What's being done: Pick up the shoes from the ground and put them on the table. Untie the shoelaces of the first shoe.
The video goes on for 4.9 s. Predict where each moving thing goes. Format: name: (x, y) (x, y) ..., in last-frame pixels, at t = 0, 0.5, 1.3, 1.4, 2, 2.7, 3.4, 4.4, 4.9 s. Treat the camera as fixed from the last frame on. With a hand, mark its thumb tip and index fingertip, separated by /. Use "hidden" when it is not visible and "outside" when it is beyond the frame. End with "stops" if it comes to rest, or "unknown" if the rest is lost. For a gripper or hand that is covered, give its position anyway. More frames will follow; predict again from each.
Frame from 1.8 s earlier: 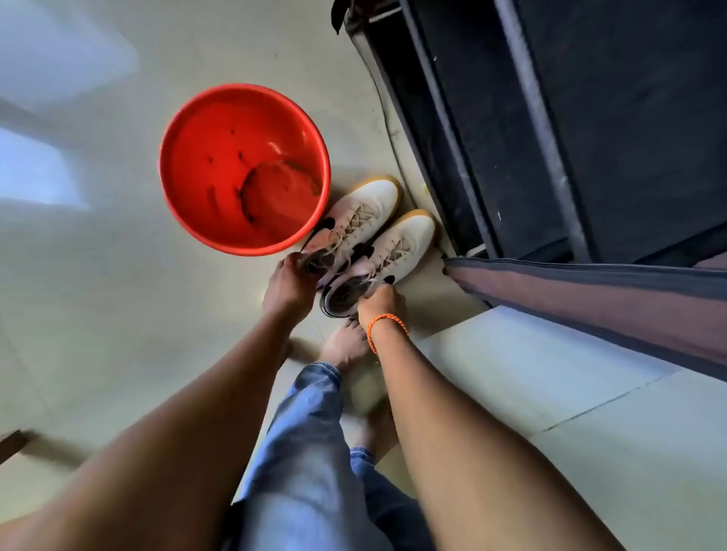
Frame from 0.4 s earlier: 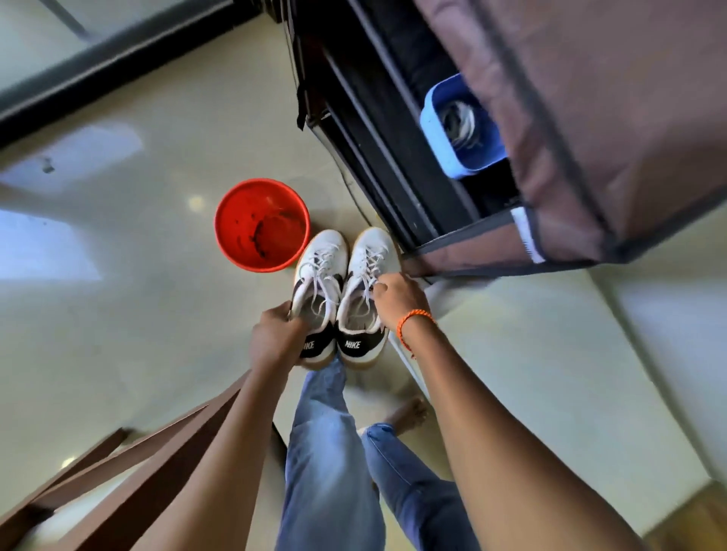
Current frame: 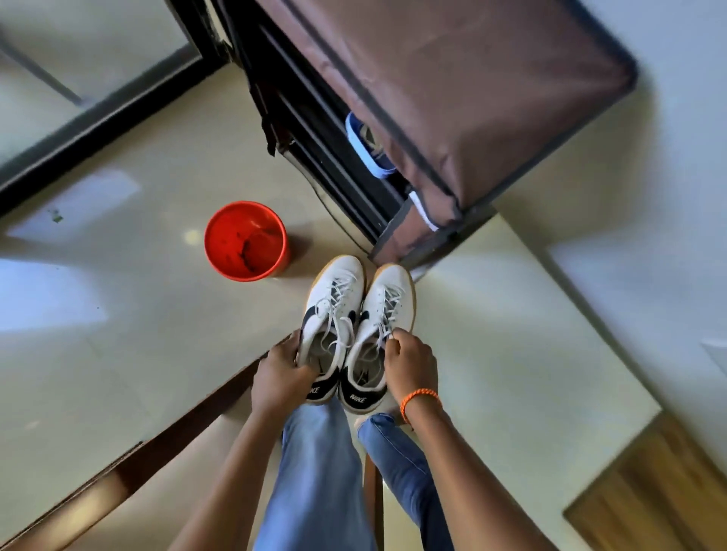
white sneaker with black swoosh: (331, 322) (424, 326) (495, 306) (501, 301) (526, 314) (509, 361) (538, 383) (534, 391) (534, 391)
white sneaker with black swoosh: (378, 333) (479, 356) (530, 345) (527, 341) (503, 346) (504, 336) (497, 311) (508, 308) (508, 308)
left hand: (313, 354)/(316, 348) (407, 383)/(390, 331) (442, 339)/(460, 298) (456, 333)/(463, 308) (459, 305)/(484, 308) (495, 358)/(509, 306) (490, 319)/(512, 271) (589, 308)/(595, 323) (562, 321)/(558, 319)
right hand: (394, 342)/(393, 355) (482, 383)/(470, 386) (504, 377)/(499, 370) (498, 370)/(497, 368) (524, 353)/(525, 350) (493, 354)/(547, 367) (529, 377)/(582, 392) (673, 414)/(659, 409) (612, 406)/(609, 398)

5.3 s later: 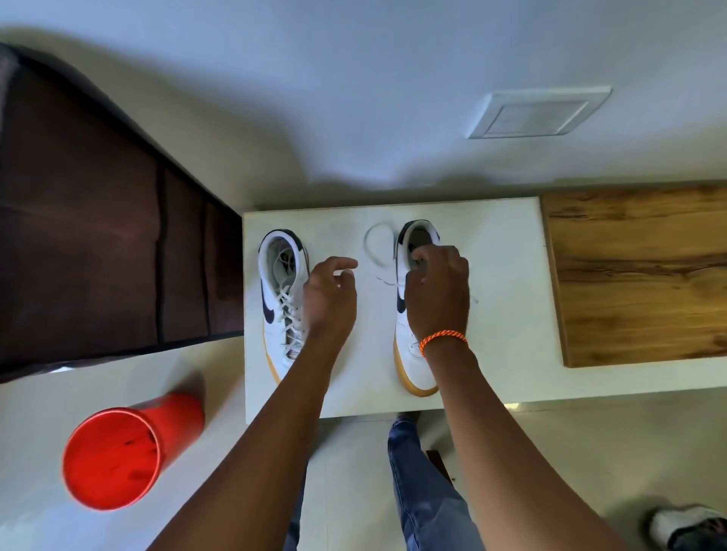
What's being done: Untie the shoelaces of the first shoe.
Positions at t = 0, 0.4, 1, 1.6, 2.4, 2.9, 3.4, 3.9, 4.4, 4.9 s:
white sneaker with black swoosh: (285, 304) (285, 304) (274, 327) (268, 355) (284, 345) (291, 366) (294, 381) (296, 375) stops
left hand: (340, 270)/(354, 260) (265, 296)/(265, 283) (265, 300)/(266, 299) (214, 271)/(229, 280) (245, 325)/(252, 315) (278, 333)/(255, 329) (268, 334)/(272, 326) (271, 317)/(271, 289) (254, 307)/(270, 289) (251, 299)/(265, 279)
right hand: (422, 271)/(416, 257) (291, 296)/(286, 280) (282, 298)/(279, 296) (310, 276)/(315, 296) (306, 326)/(308, 304) (286, 346)/(287, 310) (293, 360)/(292, 322) (292, 353)/(293, 321) (295, 337)/(295, 316) (296, 337)/(293, 316)

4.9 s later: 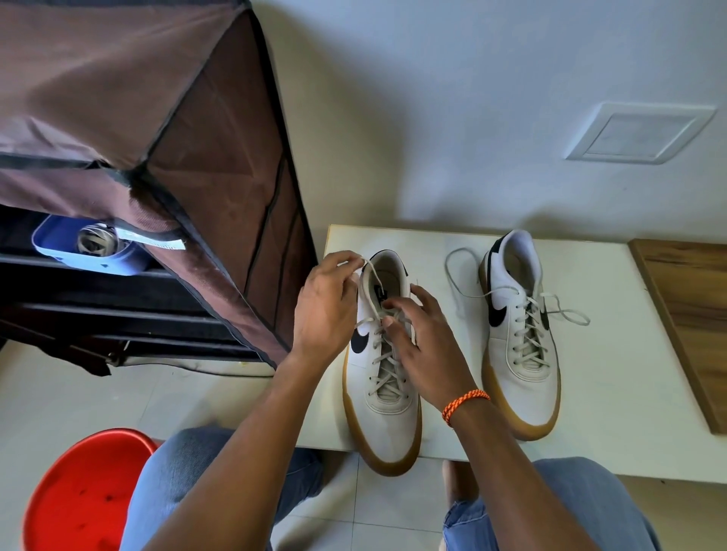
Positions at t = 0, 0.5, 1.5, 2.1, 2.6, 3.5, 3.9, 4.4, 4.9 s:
left hand: (344, 273)/(360, 259) (351, 280)/(364, 256) (387, 334)/(379, 317) (388, 343)/(384, 306) (390, 346)/(382, 304) stops
right hand: (388, 318)/(384, 301) (385, 319)/(384, 300) (382, 347)/(403, 319) (382, 336)/(379, 315) (400, 308)/(399, 316) (390, 315)/(382, 308) (416, 299)/(410, 295) (413, 295)/(409, 300) (408, 300)/(403, 306)

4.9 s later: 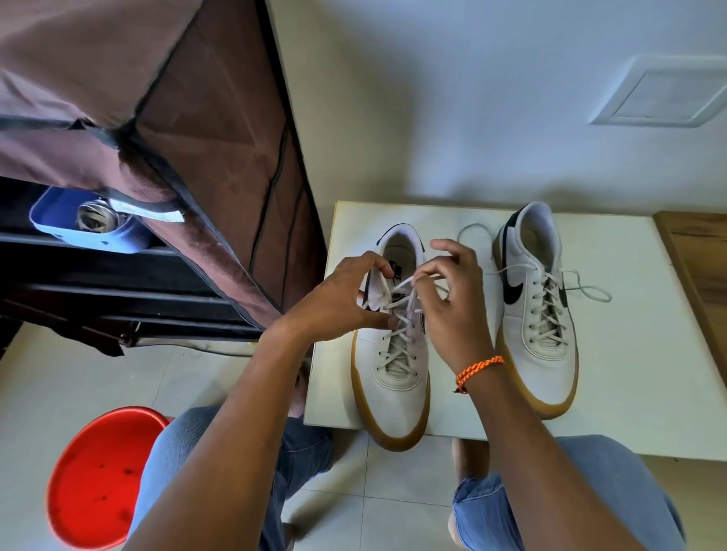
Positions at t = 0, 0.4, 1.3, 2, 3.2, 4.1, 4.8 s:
left hand: (400, 322)/(393, 275) (401, 320)/(393, 275) (401, 321)/(392, 276) (402, 309)/(400, 293) (381, 263)/(388, 267) (408, 282)/(412, 289) (405, 280)/(410, 292)
right hand: (421, 276)/(415, 282) (398, 291)/(396, 296) (432, 273)/(433, 283) (500, 257)/(505, 285) (398, 320)/(415, 268) stops

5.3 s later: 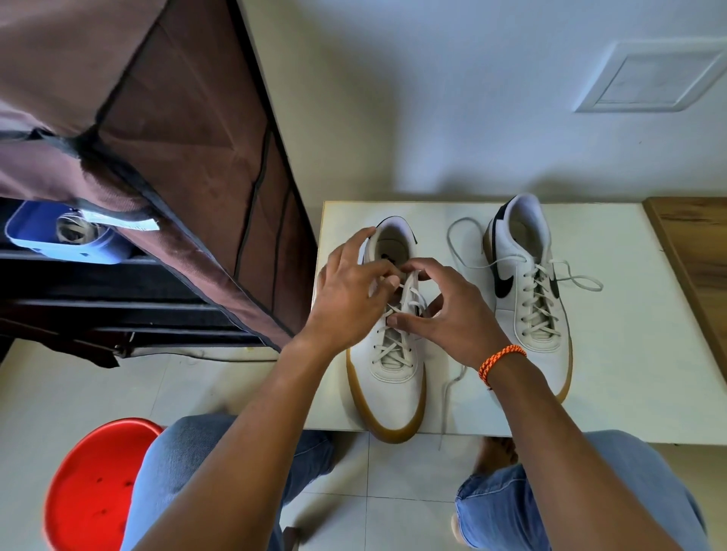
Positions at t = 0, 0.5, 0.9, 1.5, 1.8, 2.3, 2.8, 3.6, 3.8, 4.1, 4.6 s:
left hand: (394, 277)/(401, 282) (372, 256)/(385, 255) (389, 273)/(396, 287) (394, 281)/(398, 289) (388, 279)/(390, 292) (381, 272)/(380, 288) (345, 266)/(357, 232) (382, 337)/(381, 284) stops
right hand: (387, 320)/(404, 265) (390, 319)/(405, 267) (387, 316)/(404, 263) (391, 312)/(399, 260) (389, 314)/(402, 261) (389, 315)/(403, 276) (386, 312)/(387, 297) (380, 303)/(381, 307) (393, 293)/(394, 301) (381, 296)/(378, 295) (403, 289)/(398, 282)

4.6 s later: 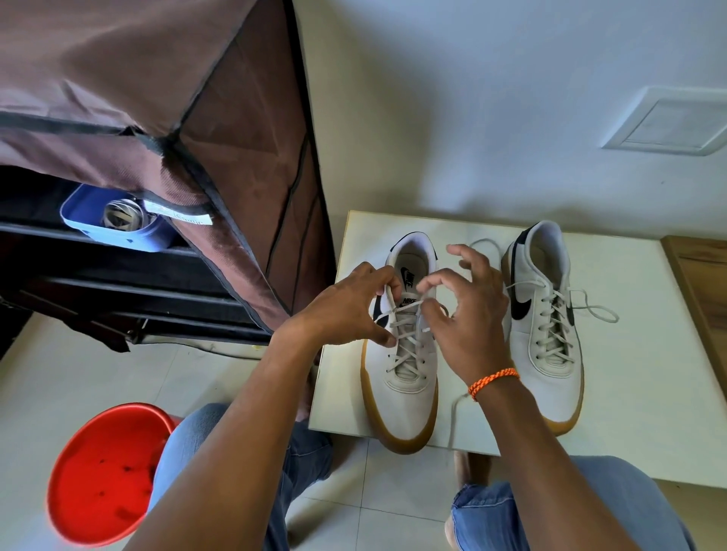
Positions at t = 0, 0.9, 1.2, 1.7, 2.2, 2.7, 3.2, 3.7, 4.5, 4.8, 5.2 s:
left hand: (399, 345)/(399, 298) (398, 344)/(398, 297) (398, 344)/(399, 298) (398, 343)/(399, 298) (399, 344)/(400, 296) (398, 343)/(399, 298) (398, 343)/(399, 298) (398, 343)/(397, 299) (411, 313)/(416, 319) (373, 293)/(386, 305) (416, 313)/(422, 313)
right hand: (424, 302)/(421, 296) (405, 315)/(401, 314) (421, 303)/(423, 304) (420, 302)/(418, 307) (427, 297)/(426, 302) (422, 300)/(421, 306) (417, 307)/(415, 310) (416, 309)/(413, 311) (417, 332)/(426, 286) (418, 333)/(430, 290) (419, 331)/(426, 284)

